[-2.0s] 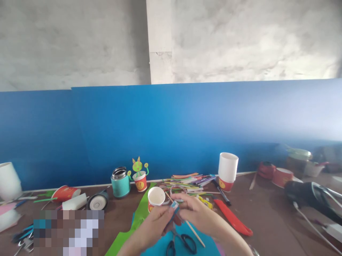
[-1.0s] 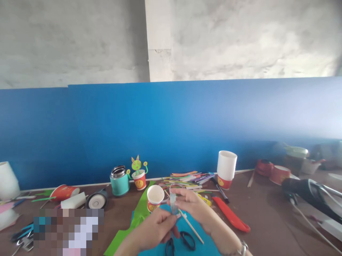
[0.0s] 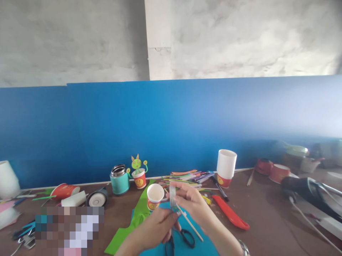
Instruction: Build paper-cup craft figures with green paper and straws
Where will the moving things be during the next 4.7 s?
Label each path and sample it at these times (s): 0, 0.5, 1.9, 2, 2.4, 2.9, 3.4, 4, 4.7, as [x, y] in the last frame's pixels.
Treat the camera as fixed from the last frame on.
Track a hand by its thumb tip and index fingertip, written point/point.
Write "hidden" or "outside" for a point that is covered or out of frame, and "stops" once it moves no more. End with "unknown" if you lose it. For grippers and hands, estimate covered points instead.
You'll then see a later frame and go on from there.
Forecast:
bundle of blue and pink straws: [177, 214] hidden [173, 207] [175, 210] [176, 221] [160, 200] [159, 195] [162, 193] [166, 196]
left hand: [180, 212]/[179, 233] [177, 209]/[173, 214] [175, 207]/[166, 225] [176, 211]/[168, 229] [175, 222]/[173, 235] [163, 198]/[160, 214] [159, 195]/[159, 207] [162, 191]/[161, 208] [167, 193]/[165, 207]
right hand: [171, 195]/[169, 184] [177, 194]/[174, 186] [175, 188]/[170, 196] [175, 187]/[170, 195] [173, 192]/[167, 190] [168, 205]/[169, 195] [167, 206]/[166, 196] [172, 205]/[168, 197] [176, 215]/[171, 198]

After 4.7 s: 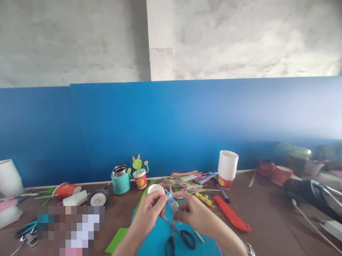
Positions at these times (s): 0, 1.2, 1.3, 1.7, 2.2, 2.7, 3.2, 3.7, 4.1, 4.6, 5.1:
clear tape roll: [174, 206] [172, 197] [172, 199] [171, 206] [168, 205] [166, 215] [162, 209] [165, 216] [167, 223] [170, 242] [170, 242]
bundle of blue and pink straws: [167, 197] [165, 204] [163, 201] [163, 197] [160, 199] [160, 204] [153, 199] [156, 205] [158, 208] [157, 203] [171, 207]
black-handled scissors: [177, 235] [177, 235] [177, 235] [177, 235] [177, 235] [176, 241] [189, 230] [182, 213] [183, 215] [192, 211] [194, 228]
left hand: [169, 193]/[166, 208] [171, 205]/[169, 216] [167, 199]/[166, 210] [166, 195]/[166, 205] [163, 194]/[163, 201] [162, 206]/[167, 205] [160, 201]/[162, 203] [165, 206]/[164, 208] [167, 210]/[168, 211] [163, 192]/[163, 192] [176, 201]/[170, 196]
right hand: [177, 215]/[172, 198] [177, 197]/[171, 183] [174, 201]/[170, 186] [176, 217]/[167, 200] [182, 207]/[174, 198] [181, 252]/[173, 235] [202, 233]/[187, 230] [195, 220]/[182, 212] [193, 222]/[181, 217] [197, 215]/[191, 206] [172, 191]/[177, 207]

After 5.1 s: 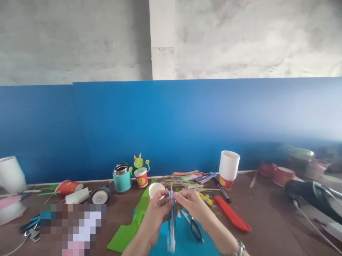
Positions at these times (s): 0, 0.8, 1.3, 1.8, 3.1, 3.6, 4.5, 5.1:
bundle of blue and pink straws: [172, 206] [175, 206] [176, 205] [177, 202] [180, 201] [176, 204] [177, 207] [178, 199]
left hand: [177, 200]/[171, 195] [181, 203]/[177, 209] [184, 214]/[182, 215] [186, 215]/[183, 215] [178, 207]/[178, 203] [174, 197]/[175, 205] [179, 202]/[177, 211] [177, 205]/[176, 198]
right hand: [173, 190]/[178, 206] [173, 195]/[174, 204] [174, 193]/[186, 204] [175, 189]/[183, 201] [179, 189]/[178, 196] [173, 206]/[174, 209] [179, 200]/[181, 198] [179, 190]/[181, 192]

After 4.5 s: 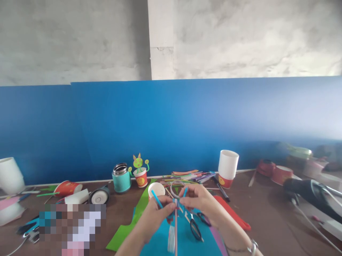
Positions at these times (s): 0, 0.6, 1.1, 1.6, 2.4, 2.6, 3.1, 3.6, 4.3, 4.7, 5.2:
bundle of blue and pink straws: [176, 206] [178, 198] [179, 208] [178, 207] [179, 203] [178, 203] [181, 180] [174, 198] [175, 198] [174, 202] [173, 204]
red paper cup with yellow emblem: [156, 191] [156, 191] [156, 191] [156, 191] [156, 191] [156, 191] [156, 195] [167, 200] [168, 201] [170, 205] [168, 206]
left hand: [178, 202]/[176, 210] [176, 205]/[175, 198] [177, 206]/[172, 207] [175, 205]/[174, 209] [174, 206]/[170, 204] [170, 197]/[170, 197] [158, 205]/[150, 184] [168, 209]/[168, 188] [169, 209]/[169, 190] [169, 213]/[172, 196] [169, 218]/[170, 194]
right hand: [178, 199]/[180, 197] [179, 190]/[181, 191] [176, 203]/[178, 201] [175, 202]/[174, 200] [177, 195]/[176, 194] [177, 195]/[176, 194] [187, 180]/[186, 180] [177, 196]/[173, 197] [179, 196]/[176, 197] [180, 201]/[175, 203] [179, 207]/[171, 203]

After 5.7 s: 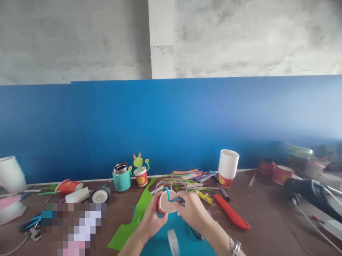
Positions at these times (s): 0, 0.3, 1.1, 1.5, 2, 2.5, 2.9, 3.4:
bundle of blue and pink straws: [175, 200] [175, 202] [173, 206] [173, 209] [175, 204] [177, 198] [179, 201] [180, 207]
red paper cup with yellow emblem: [167, 203] [167, 203] [168, 206] [167, 205] [168, 203] [170, 204] [172, 204] [173, 209]
left hand: [165, 213]/[167, 194] [164, 213]/[166, 194] [165, 215]/[167, 195] [165, 214]/[168, 195] [167, 214]/[168, 193] [173, 214]/[173, 193] [175, 218]/[173, 196] [174, 223]/[176, 197]
right hand: [177, 202]/[170, 201] [177, 204]/[170, 204] [173, 208]/[167, 208] [173, 208]/[168, 213] [175, 207]/[167, 204] [175, 198]/[170, 194] [178, 192]/[177, 196] [183, 212]/[182, 219]

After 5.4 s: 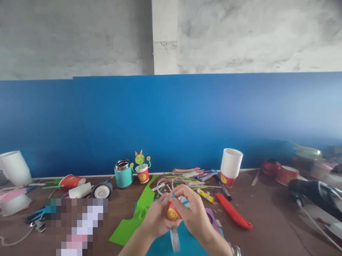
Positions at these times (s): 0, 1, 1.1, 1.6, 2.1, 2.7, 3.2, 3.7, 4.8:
bundle of blue and pink straws: [181, 200] [181, 196] [182, 196] [177, 199] [177, 199] [175, 193] [172, 191] [171, 202] [173, 201]
red paper cup with yellow emblem: [174, 210] [170, 203] [171, 203] [170, 200] [171, 203] [172, 205] [172, 204] [175, 205] [170, 199]
left hand: [177, 221]/[178, 203] [168, 207]/[164, 188] [171, 211]/[167, 189] [173, 208]/[168, 189] [173, 211]/[169, 192] [171, 210]/[169, 194] [170, 208]/[168, 193] [179, 215]/[174, 190] [178, 210]/[175, 193]
right hand: [173, 198]/[174, 204] [176, 192]/[172, 186] [177, 192]/[172, 187] [175, 189]/[173, 193] [175, 194]/[177, 201] [183, 200]/[179, 210] [179, 201]/[179, 210] unknown

